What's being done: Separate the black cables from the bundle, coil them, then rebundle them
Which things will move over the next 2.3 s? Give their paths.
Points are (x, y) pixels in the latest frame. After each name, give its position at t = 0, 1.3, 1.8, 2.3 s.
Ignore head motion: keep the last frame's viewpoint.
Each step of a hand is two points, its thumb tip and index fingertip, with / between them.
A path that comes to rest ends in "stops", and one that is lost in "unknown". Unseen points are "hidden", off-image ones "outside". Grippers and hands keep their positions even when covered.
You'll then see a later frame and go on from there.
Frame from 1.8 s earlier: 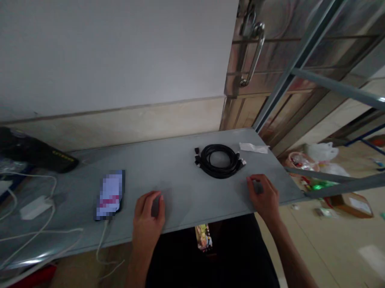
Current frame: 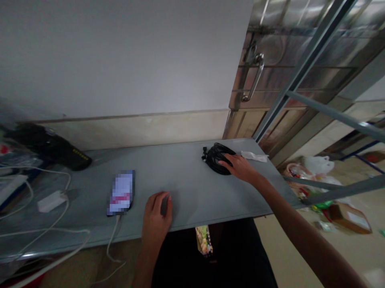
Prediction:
black cable: (220, 158) (261, 99) hidden hidden
left hand: (170, 199)/(170, 194) (169, 200)/(168, 194) (187, 202)/(182, 187) (208, 135)/(223, 141)
right hand: (220, 163)/(222, 161) (323, 38)/(291, 77) unknown

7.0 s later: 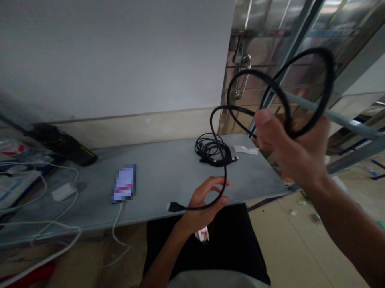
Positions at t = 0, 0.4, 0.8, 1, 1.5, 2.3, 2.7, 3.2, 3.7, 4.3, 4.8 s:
black cable: (259, 104) (205, 177) (204, 188) (207, 186) (188, 191) (182, 187) (179, 185) (182, 183) (181, 179) (169, 174) (169, 174)
left hand: (229, 199)/(230, 179) (155, 195)/(168, 197) (115, 199)/(125, 200) (124, 197)/(131, 200) (168, 190)/(181, 188) (164, 184)/(172, 179) (171, 184)/(165, 180) (178, 195)/(179, 187) (181, 196)/(178, 191) (170, 188)/(168, 184) (169, 188)/(168, 184)
right hand: (256, 113)/(277, 148) (234, 171)/(234, 192) (284, 176)/(279, 188) (295, 176)/(286, 185) (197, 191)/(192, 194) (183, 211)/(180, 199) (198, 188)/(191, 187) (202, 188)/(191, 182) (202, 182)/(194, 172) (229, 176)/(229, 171) (228, 176)/(228, 173)

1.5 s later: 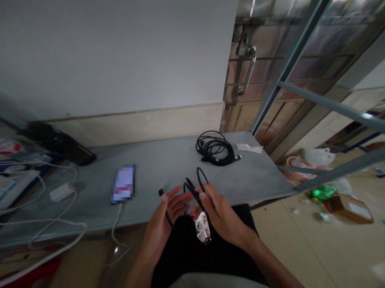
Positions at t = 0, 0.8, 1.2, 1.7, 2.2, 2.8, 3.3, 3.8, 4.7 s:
black cable: (189, 192) (183, 188) (180, 185) (183, 183) (181, 179) (169, 173) stops
left hand: (168, 193)/(182, 189) (163, 186)/(172, 180) (171, 185)/(165, 180) (178, 196)/(180, 187) (182, 197)/(179, 191) (170, 189)/(168, 184) (169, 189)/(168, 184) (169, 189)/(169, 186) (176, 192)/(173, 188)
right hand: (199, 194)/(193, 196) (184, 213)/(181, 200) (199, 188)/(192, 188) (204, 188)/(192, 182) (203, 182)/(195, 172) (232, 176)/(231, 170) (231, 175)/(231, 172) (232, 176)/(231, 173) (215, 164)/(214, 153)

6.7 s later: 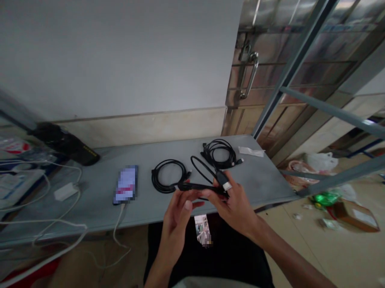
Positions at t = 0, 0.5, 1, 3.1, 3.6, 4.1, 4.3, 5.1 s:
black cable: (208, 180) (199, 195) (207, 194) (188, 190) (188, 202) (185, 182) (181, 175) (171, 170)
left hand: (187, 199)/(190, 184) (196, 191)/(197, 178) (197, 187)/(203, 195) unknown
right hand: (203, 190)/(212, 188) (211, 211)/(199, 195) (226, 188)/(220, 191) (234, 206)/(221, 202) (215, 207)/(198, 204) (177, 218)/(185, 207) (176, 206)/(183, 197) (179, 186)/(179, 179)

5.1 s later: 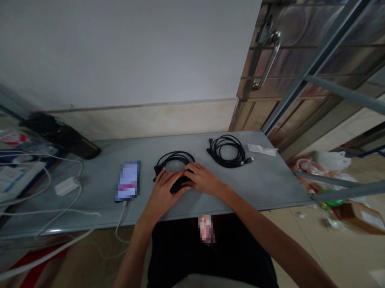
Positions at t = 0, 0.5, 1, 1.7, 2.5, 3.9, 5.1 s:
black cable: hidden (235, 151) (235, 151) (241, 156) (261, 149) (243, 209) (225, 198)
left hand: (186, 186)/(185, 174) (187, 180)/(186, 173) (185, 185)/(185, 175) (183, 185)/(185, 178) (182, 186)/(184, 179) (159, 200)/(144, 174) (188, 203)/(184, 183)
right hand: (184, 185)/(183, 177) (228, 170)/(227, 159) (234, 174)/(232, 172) (236, 173)/(235, 171) (269, 150)/(262, 157) (296, 194)/(284, 183) unknown

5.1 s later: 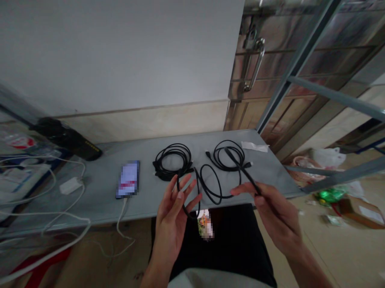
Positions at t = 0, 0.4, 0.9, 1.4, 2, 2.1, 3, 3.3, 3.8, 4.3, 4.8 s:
black cable: (211, 182) (200, 189) (198, 186) (182, 176) (172, 164) (173, 163) (173, 160) stops
left hand: (181, 192)/(178, 176) (179, 186)/(192, 179) (188, 179)/(196, 179) (173, 173)/(170, 176) (164, 167)/(155, 156) (167, 167)/(158, 156) (179, 172)/(178, 165) (173, 169)/(173, 164) (171, 169)/(172, 164) stops

